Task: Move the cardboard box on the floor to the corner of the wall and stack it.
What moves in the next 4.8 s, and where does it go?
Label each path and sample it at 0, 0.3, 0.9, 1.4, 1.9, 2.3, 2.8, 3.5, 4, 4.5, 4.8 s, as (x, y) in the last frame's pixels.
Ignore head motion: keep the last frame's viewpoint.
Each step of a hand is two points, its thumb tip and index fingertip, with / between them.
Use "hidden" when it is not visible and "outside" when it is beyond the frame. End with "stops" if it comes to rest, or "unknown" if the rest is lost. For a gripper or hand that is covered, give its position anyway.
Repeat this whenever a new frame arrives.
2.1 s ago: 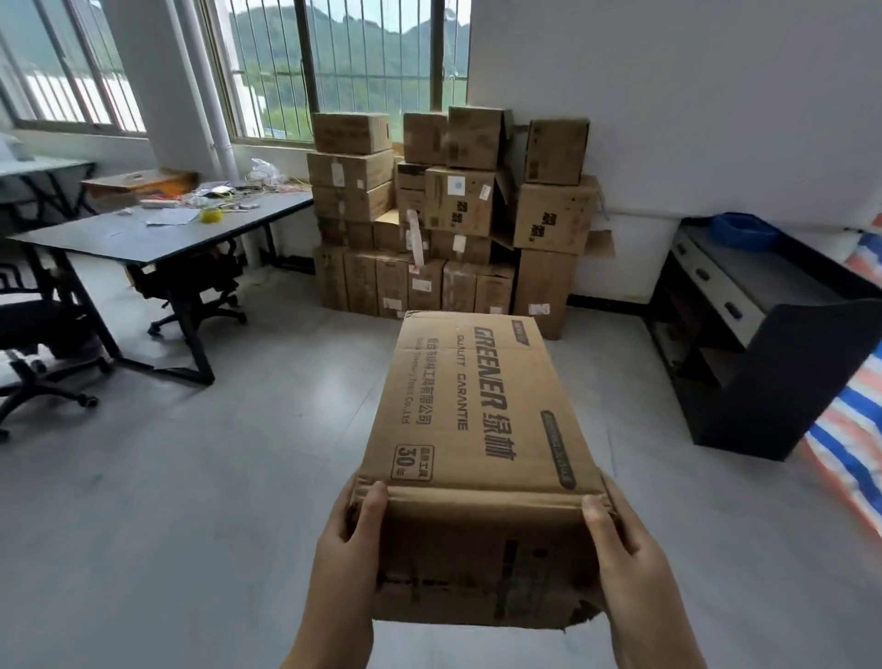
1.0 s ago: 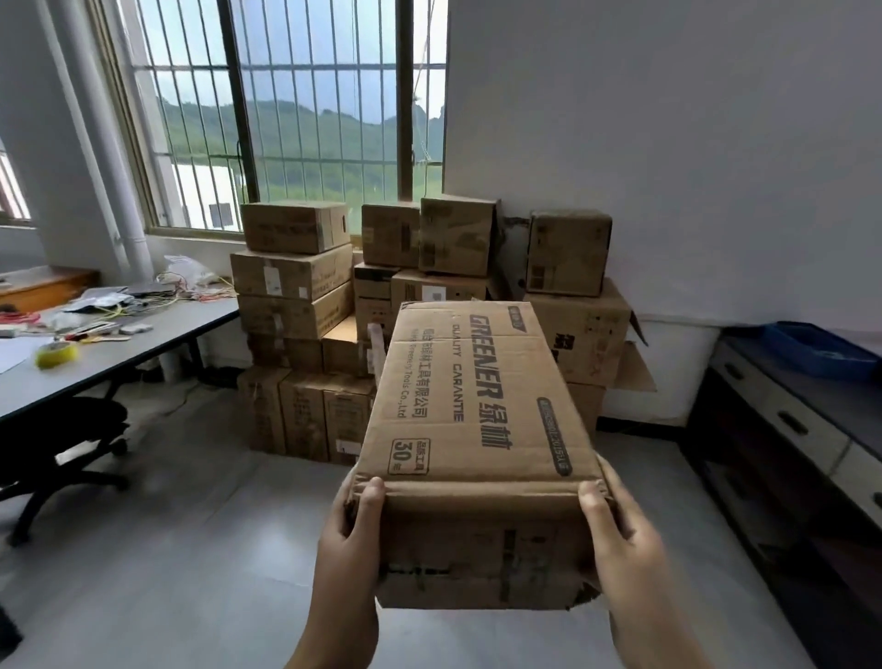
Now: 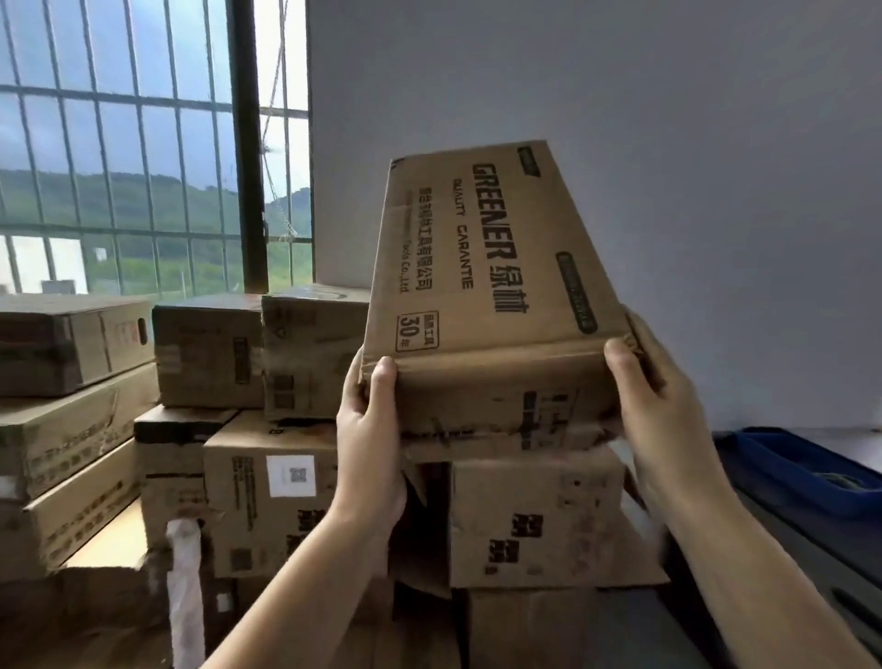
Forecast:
cardboard box with GREENER print: (489, 303) (516, 226) (508, 280) (502, 278) (500, 288) (500, 288) hidden hidden hidden hidden hidden
left hand: (389, 358)/(390, 342) (460, 240)/(458, 238) (471, 244)/(469, 236) (470, 263)/(458, 250) (467, 332)/(456, 305) (482, 500)/(476, 462) (432, 603)/(445, 563) outside unknown
right hand: (612, 328)/(611, 298) (593, 224)/(591, 208) (550, 239)/(555, 222) (542, 256)/(559, 234) (553, 356)/(566, 326) (561, 510)/(570, 487) outside unknown

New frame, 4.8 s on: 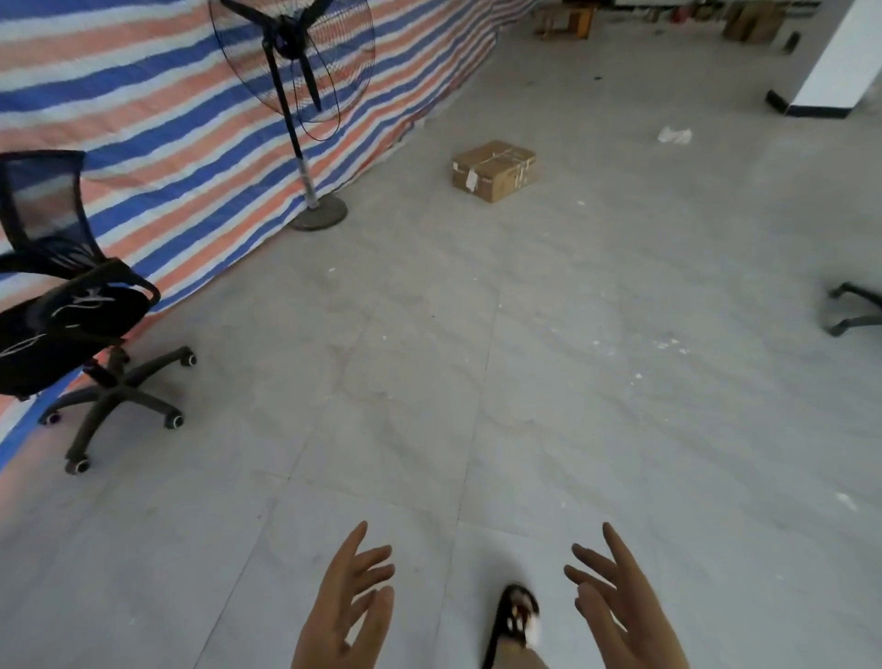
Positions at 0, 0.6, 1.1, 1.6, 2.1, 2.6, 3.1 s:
left hand: (391, 600)/(390, 532) (447, 271)/(445, 227) (412, 152)/(411, 119) (446, 113)/(446, 90) (466, 90)/(464, 76) (457, 53)/(453, 51) (462, 53)/(461, 48)
right hand: (579, 596)/(587, 541) (544, 266)/(547, 230) (483, 163)/(487, 137) (506, 121)/(509, 101) (518, 93)/(521, 77) (496, 52)/(503, 49) (502, 48)/(507, 49)

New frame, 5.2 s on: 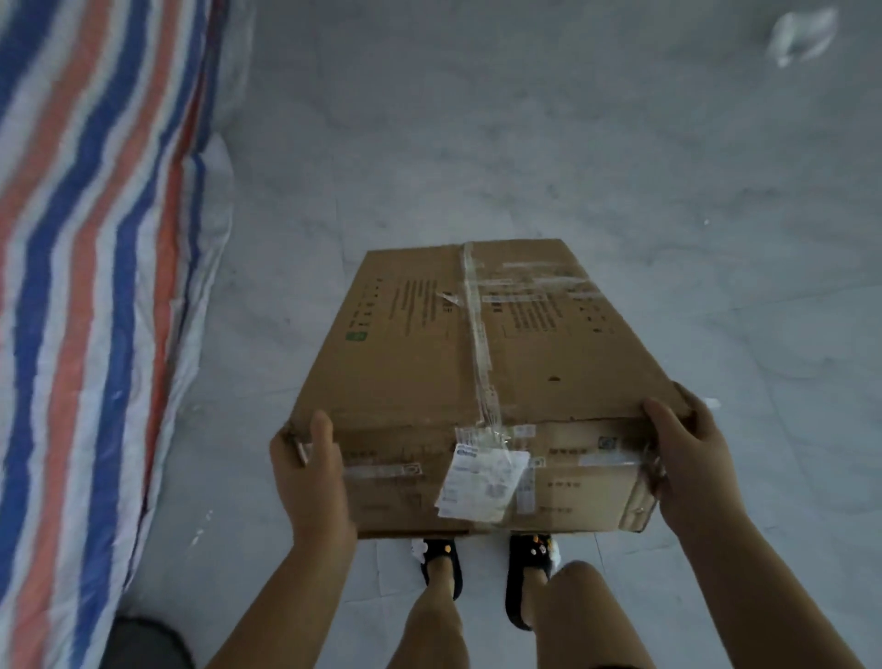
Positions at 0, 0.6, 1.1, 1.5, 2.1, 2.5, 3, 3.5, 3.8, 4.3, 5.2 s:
wide taped cardboard box with shipping label: (478, 386) (558, 624) outside hidden hidden hidden hidden hidden hidden hidden hidden
left hand: (320, 411)/(306, 405) outside unknown
right hand: (649, 393)/(665, 374) (701, 391)/(679, 346) outside unknown

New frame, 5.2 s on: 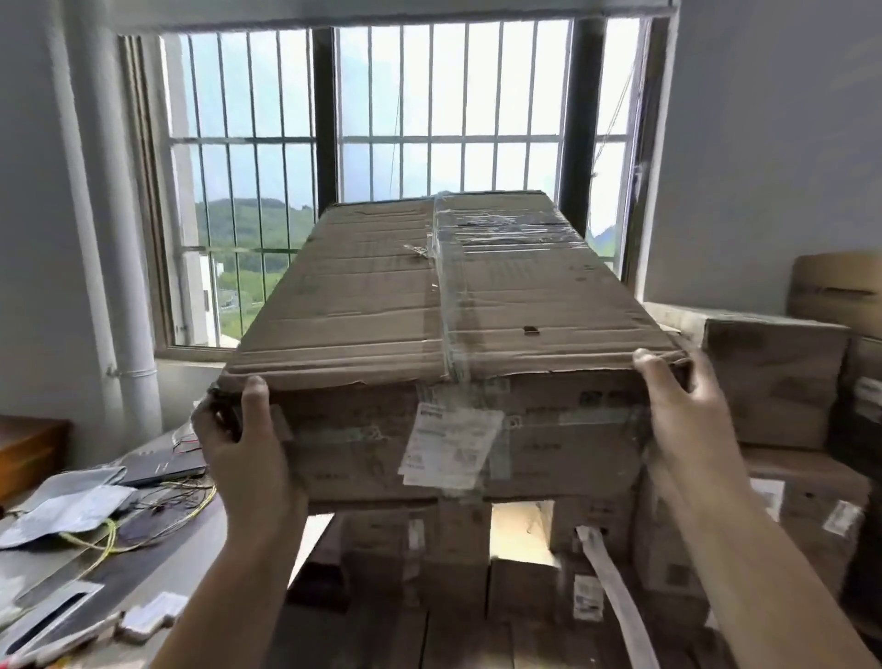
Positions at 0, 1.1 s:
wide taped cardboard box with shipping label: (448, 352) (414, 292)
left hand: (254, 372)/(247, 378) (350, 270)/(355, 261)
right hand: (637, 347)/(655, 322) (478, 264)/(495, 266)

